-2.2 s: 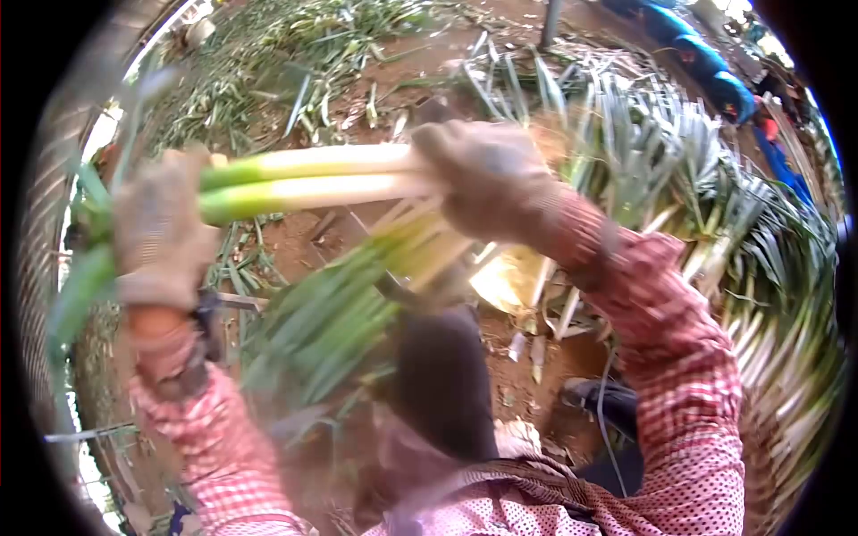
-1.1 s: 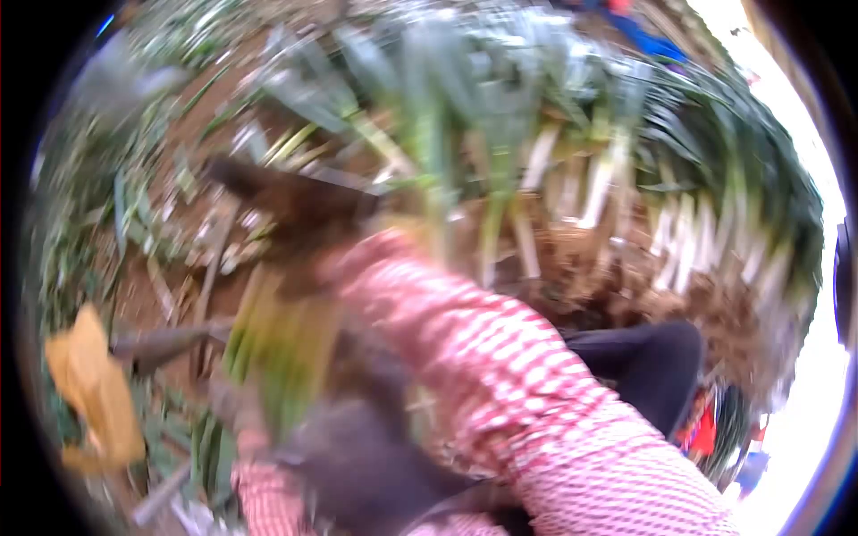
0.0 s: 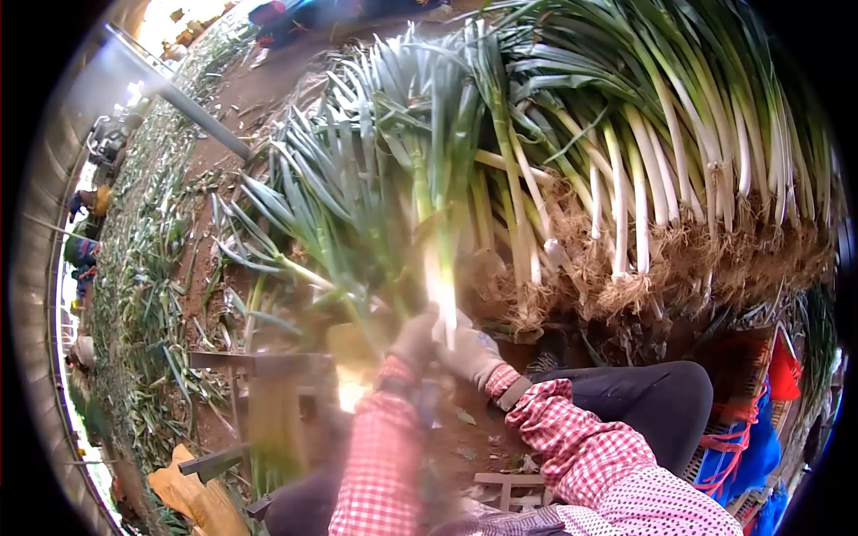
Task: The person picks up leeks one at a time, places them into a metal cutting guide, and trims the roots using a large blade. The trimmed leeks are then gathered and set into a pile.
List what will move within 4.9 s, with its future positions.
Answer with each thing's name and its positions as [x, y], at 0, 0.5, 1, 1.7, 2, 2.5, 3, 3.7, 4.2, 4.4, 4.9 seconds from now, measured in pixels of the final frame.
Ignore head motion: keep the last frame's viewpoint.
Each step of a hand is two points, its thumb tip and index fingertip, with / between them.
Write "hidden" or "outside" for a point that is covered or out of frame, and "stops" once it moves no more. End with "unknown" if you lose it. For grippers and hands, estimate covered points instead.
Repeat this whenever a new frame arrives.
thick leek with roots: [432, 228] [363, 227] [358, 231] [283, 276] [313, 293] [303, 302] [309, 303] [317, 320] [294, 368] [304, 385] [355, 400]
long leek with roots: hidden hidden hidden hidden hidden [444, 187] [417, 180] [441, 271] [590, 527] hidden [384, 346]
left hand: [435, 302]/[447, 312] [348, 338]/[347, 345] [332, 346]/[341, 357] [296, 427]/[311, 430] [316, 416]/[329, 421] [313, 414]/[325, 418] [316, 409]/[330, 411] [327, 409]/[345, 415] [318, 400]/[331, 403] [353, 423]/[367, 428] [435, 456]/[446, 452]
right hand: [439, 335]/[451, 332] [523, 227]/[532, 214] [455, 254]/[464, 249] [418, 249]/[431, 248] [404, 235]/[418, 233] [453, 260]/[467, 253] [441, 252]/[440, 259] [457, 378]/[459, 381] unknown

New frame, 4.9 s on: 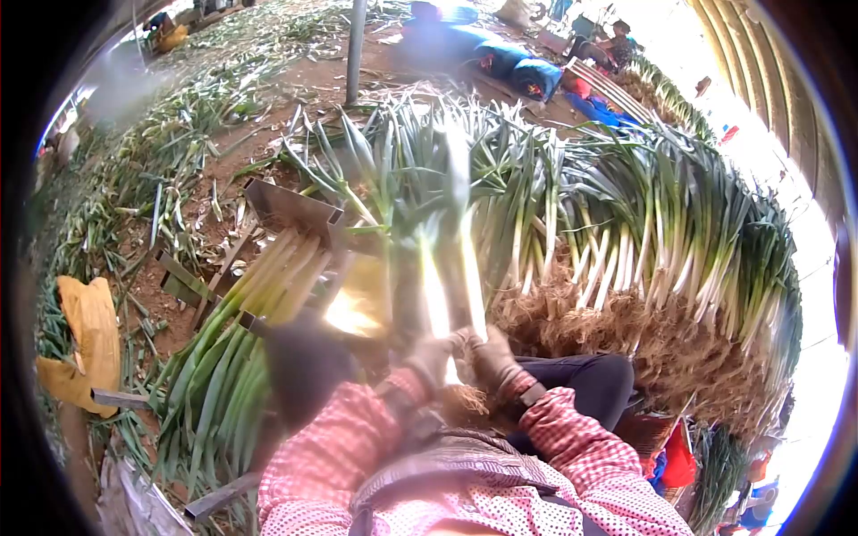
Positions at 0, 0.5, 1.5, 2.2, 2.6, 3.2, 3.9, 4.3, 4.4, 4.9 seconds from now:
thick leek with roots: [429, 268] [438, 274] [454, 283] [481, 296] [515, 294] [598, 318] [644, 395] [695, 305] [662, 214] [203, 304]
long leek with roots: [466, 248] [455, 267] [460, 280] [489, 291] [525, 283] [621, 280] [659, 388] [710, 291] [684, 200] [197, 294]
left hand: [462, 332]/[464, 339] [460, 333]/[451, 352] [476, 372]/[475, 374] [502, 303]/[504, 316] [537, 294]/[543, 303] [566, 321]/[570, 261] [602, 399]/[631, 360] [672, 253]/[663, 227] [590, 148]/[605, 120] [180, 324]/[171, 309]
right hand: [467, 327]/[467, 331] [466, 349]/[456, 354] [478, 367]/[478, 344] [529, 409]/[541, 371] [607, 363]/[615, 347] [740, 342]/[736, 313] [776, 407]/[789, 382] [804, 400]/[821, 377] [787, 344]/[815, 319] [263, 235]/[253, 227]

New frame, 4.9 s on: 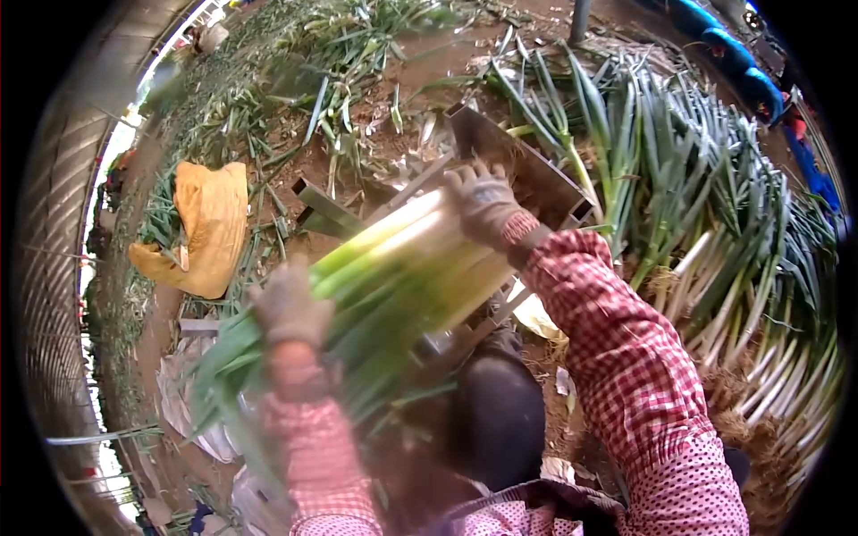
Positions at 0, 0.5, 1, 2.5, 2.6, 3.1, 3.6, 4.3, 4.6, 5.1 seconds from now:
thick leek with roots: [355, 265] [383, 244] [382, 241] [394, 256] stops
long leek with roots: [349, 252] [375, 235] [376, 232] [387, 248] stops
left hand: [315, 294]/[304, 268] [361, 268]/[349, 244] [367, 264]/[350, 249] [349, 276]/[338, 290] [352, 270]/[341, 283] [348, 264]/[339, 266] [374, 280]/[345, 270] [281, 342]/[268, 322] [287, 352]/[290, 344] [304, 313]/[297, 316]
right hand: [467, 194]/[453, 176] [463, 182]/[456, 171] [455, 182]/[445, 174] [423, 222]/[423, 199] [423, 228]/[427, 216] [432, 214]/[436, 206] [448, 215]/[441, 189] [443, 208]/[438, 180] stops

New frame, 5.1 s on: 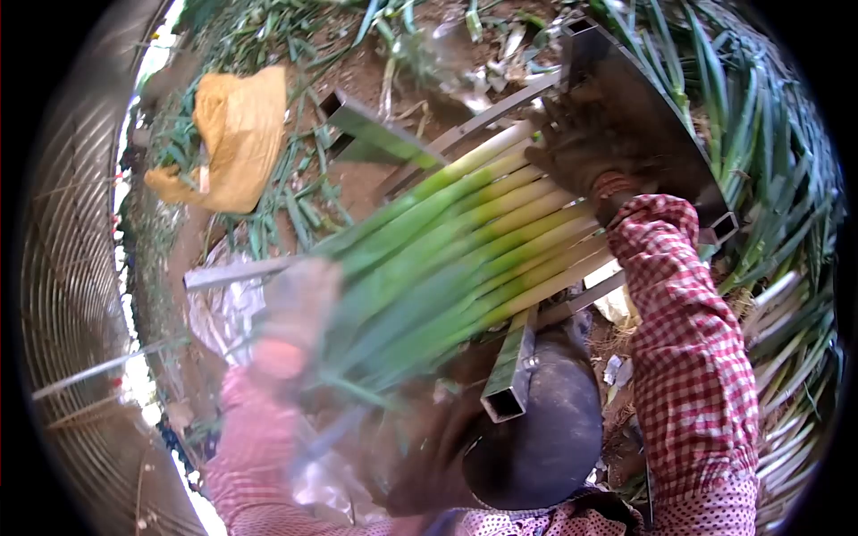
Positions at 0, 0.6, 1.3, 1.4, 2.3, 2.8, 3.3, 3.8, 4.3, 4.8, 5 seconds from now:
slender leek with roots: hidden [755, 322] [769, 342] [781, 375] [398, 246] [435, 234] [451, 152] [454, 156] [452, 166] [471, 161] hidden
left hand: [336, 271]/[328, 271] [432, 218]/[408, 187] [491, 198]/[483, 186] [714, 374]/[746, 321] [331, 277]/[325, 238] [385, 234]/[379, 227] [416, 183]/[393, 177] [423, 182]/[398, 179] [428, 187]/[411, 171] [433, 176]/[422, 176] [419, 192]/[401, 188]
right hand: [534, 151]/[535, 111] [575, 220]/[588, 192] [712, 372]/[704, 351] [706, 420]/[707, 382] [591, 201]/[577, 170] [670, 288]/[621, 226] [693, 352]/[695, 321] [553, 143]/[555, 125] [547, 138]/[557, 105] [540, 133]/[549, 111] [591, 218]/[595, 190]

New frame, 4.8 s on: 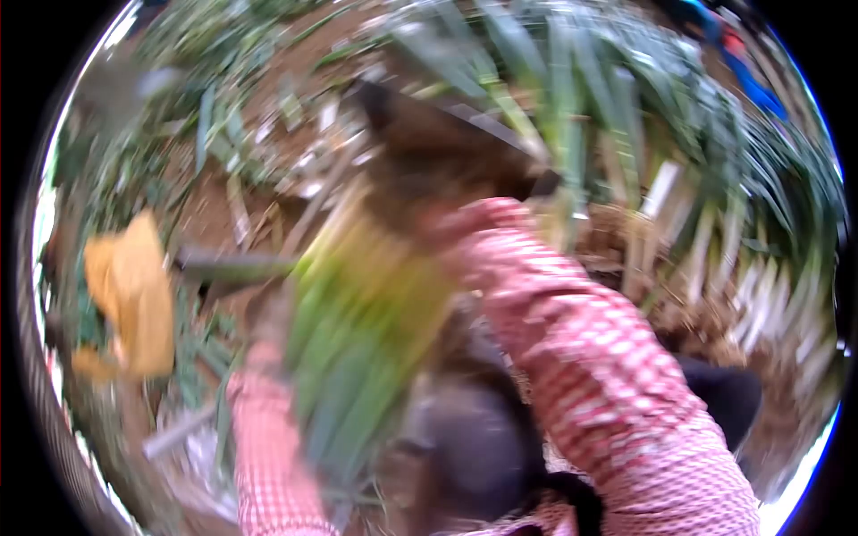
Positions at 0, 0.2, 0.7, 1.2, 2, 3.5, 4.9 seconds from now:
thick yellowish leek: hidden [669, 191] [676, 188] [668, 178] [739, 151] [633, 300] [323, 317]
curved white leek: [563, 212] [563, 212] [563, 212] [557, 206] [677, 103] [616, 283] [342, 317]
leek with bushy roots: hidden hidden [720, 174] [720, 174] [687, 130] [652, 299] [352, 336]
left hand: [295, 277]/[289, 280] [284, 300]/[271, 302] [659, 315]/[636, 313] [617, 238]/[606, 246] [708, 245]/[683, 182] [617, 346]/[616, 359] [322, 458]/[294, 449]
right hand: [362, 196]/[364, 171] [419, 255]/[412, 228] [638, 272]/[642, 267] [553, 283]/[556, 281] [633, 189]/[633, 184] [613, 406]/[613, 386] [444, 194]/[420, 182]

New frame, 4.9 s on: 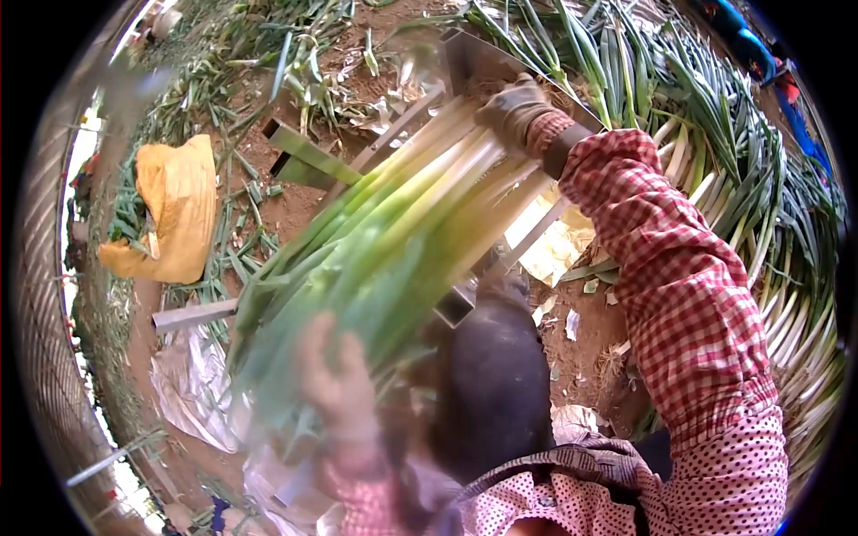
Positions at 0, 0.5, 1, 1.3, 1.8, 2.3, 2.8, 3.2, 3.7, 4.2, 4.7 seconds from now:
curved white leek: [395, 225] [410, 211] [410, 211] [410, 211] [410, 211] hidden hidden hidden hidden hidden hidden
leek with bushy roots: [405, 234] [419, 228] [440, 230] [466, 247] [460, 242] hidden hidden hidden hidden hidden hidden
thin small leek: hidden hidden hidden hidden [682, 158] [682, 158] [682, 158] [722, 178] [780, 147] hidden hidden
left hand: [347, 333]/[322, 318] [308, 249]/[304, 238] [412, 258]/[392, 257] [433, 318]/[420, 313] [410, 310]/[402, 312] [437, 227]/[412, 219] [435, 223]/[413, 218] [604, 180]/[617, 158] [781, 221]/[769, 195] unknown
right hand: [509, 134]/[490, 122] [515, 170]/[468, 153] [498, 174]/[479, 170] [515, 178]/[503, 177] [527, 217]/[512, 198] [503, 217]/[506, 198] [658, 177]/[660, 172] [711, 269]/[694, 255] [745, 310]/[751, 257] [771, 483]/[783, 459] unknown

